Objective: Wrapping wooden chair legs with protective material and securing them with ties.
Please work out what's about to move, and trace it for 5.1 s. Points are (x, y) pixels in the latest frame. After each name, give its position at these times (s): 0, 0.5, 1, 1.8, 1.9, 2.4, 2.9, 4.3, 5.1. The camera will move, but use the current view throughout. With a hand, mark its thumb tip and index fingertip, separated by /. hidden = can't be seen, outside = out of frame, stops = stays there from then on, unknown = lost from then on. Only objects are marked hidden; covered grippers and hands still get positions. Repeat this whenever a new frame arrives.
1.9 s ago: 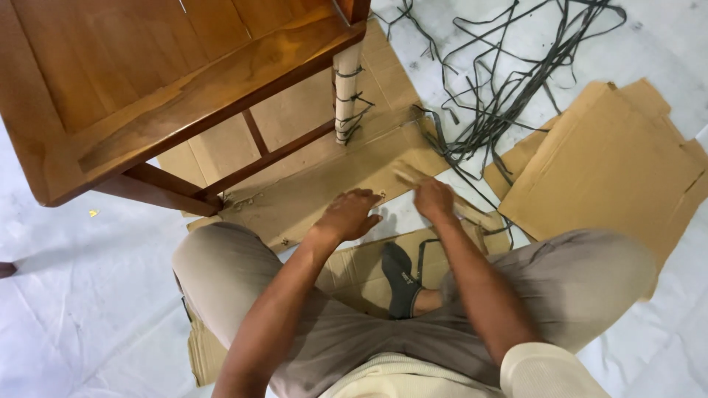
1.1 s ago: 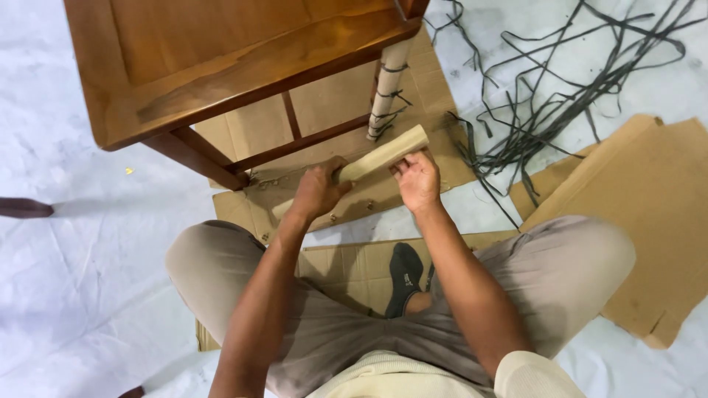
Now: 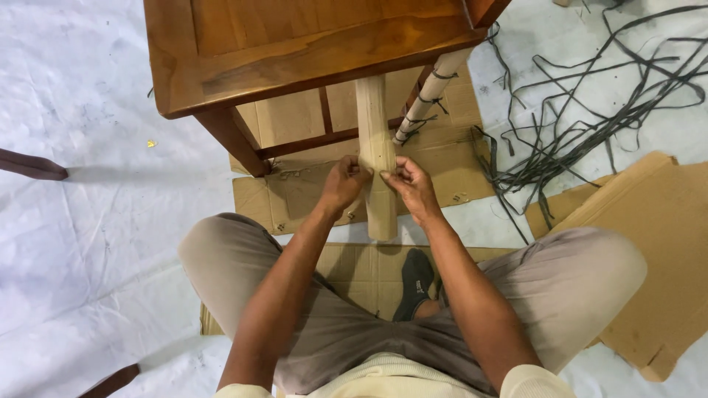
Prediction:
folded cardboard strip: (376, 155) (344, 185) (336, 178) (337, 148) (336, 150) (338, 150) (339, 152) (335, 147) (337, 159)
left hand: (369, 171)/(366, 163) (349, 189)/(358, 177) (327, 182)/(324, 173) (308, 155)/(307, 149) (306, 153)/(307, 145) (321, 160)/(313, 149) (323, 162)/(313, 152) (328, 155)/(312, 144) (330, 174)/(307, 161)
right hand: (385, 174)/(384, 162) (370, 202)/(371, 181) (383, 194)/(381, 175) (371, 148)/(374, 128) (373, 150)/(371, 128) (370, 152)/(371, 126) (375, 151)/(376, 136) (368, 142)/(363, 131) (370, 155)/(368, 144)

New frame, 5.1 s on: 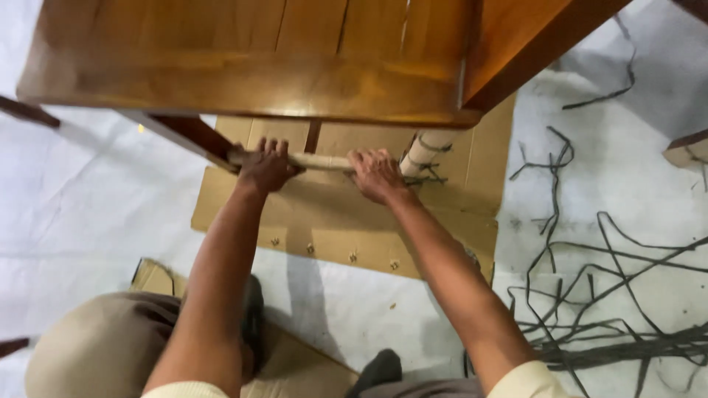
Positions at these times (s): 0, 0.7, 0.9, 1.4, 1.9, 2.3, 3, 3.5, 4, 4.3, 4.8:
folded cardboard strip: (317, 161) (320, 146) (322, 135) (313, 119) (307, 103) (313, 100) stops
short black tie: (559, 164) (559, 164) (559, 164) (559, 164) (559, 164) (555, 137) (374, 144) (374, 122) (362, 124) (366, 133) (367, 130)
left hand: (300, 175)/(282, 149) (296, 154)/(298, 137) (300, 140)/(297, 123) (298, 139)/(310, 105) (370, 147)/(382, 145) (359, 160)/(372, 150) (375, 160)/(379, 162) (384, 114)/(385, 131) (375, 117)/(373, 124) (366, 137)/(360, 142) (366, 126)/(364, 134)
right hand: (347, 175)/(351, 161) (351, 153)/(354, 129) (359, 145)/(363, 120) (400, 201)/(400, 177) (513, 204)/(527, 194) (526, 184)/(533, 181) (392, 161)/(388, 156) (392, 133)/(381, 133) (381, 149)/(379, 154) (400, 145)/(398, 148) (403, 141)/(389, 152)

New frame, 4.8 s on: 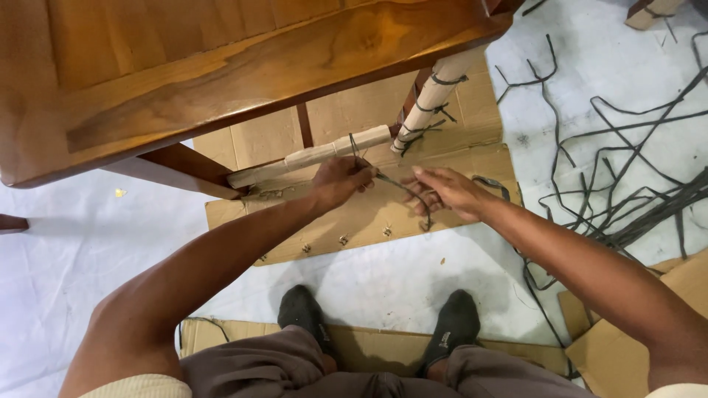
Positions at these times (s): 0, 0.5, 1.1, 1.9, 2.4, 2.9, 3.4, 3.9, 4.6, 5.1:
folded cardboard strip: (310, 157) (310, 157) (310, 157) (310, 157) (310, 157) (304, 179) (306, 187) (307, 188) (304, 187) (295, 183)
short black tie: (393, 182) (398, 197) (398, 195) (381, 219) (396, 215) (414, 240) (388, 218) (374, 208) (368, 197) (371, 197)
left hand: (376, 170)/(372, 176) (383, 186)/(372, 156) (380, 201)/(377, 209) (385, 202)/(388, 196) (381, 177)/(374, 176) (371, 178)/(365, 148) (372, 175)/(363, 164) (378, 174)/(365, 149) (367, 157)/(358, 153) (372, 153)/(367, 147)
right hand: (418, 170)/(405, 183) (409, 191)/(410, 199) (429, 170)/(431, 174) (398, 180)/(397, 166) (393, 187)/(391, 188) (399, 213)/(406, 221) (376, 186)/(375, 193) (380, 175)/(375, 181) (376, 164)/(386, 179) (374, 166)/(381, 175)

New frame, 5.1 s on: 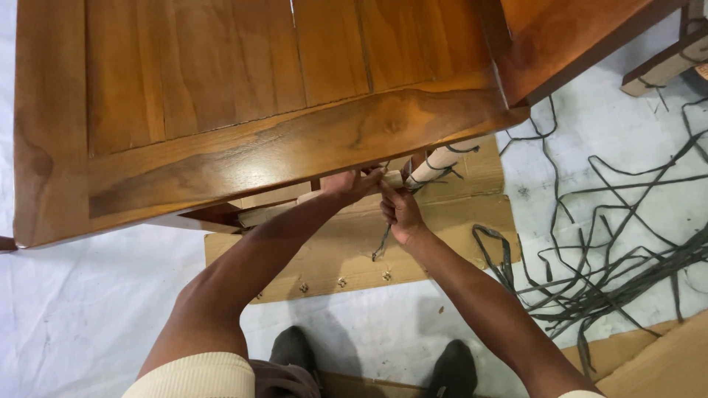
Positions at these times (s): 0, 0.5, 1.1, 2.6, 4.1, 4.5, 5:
short black tie: (387, 216) (388, 209) (377, 170) (376, 182) stops
right hand: (384, 184)/(389, 193) (382, 192)/(379, 202) (385, 159)/(381, 164) (384, 194)/(377, 204) (376, 193)/(374, 192) (387, 192)/(393, 192) (377, 191)/(383, 186)

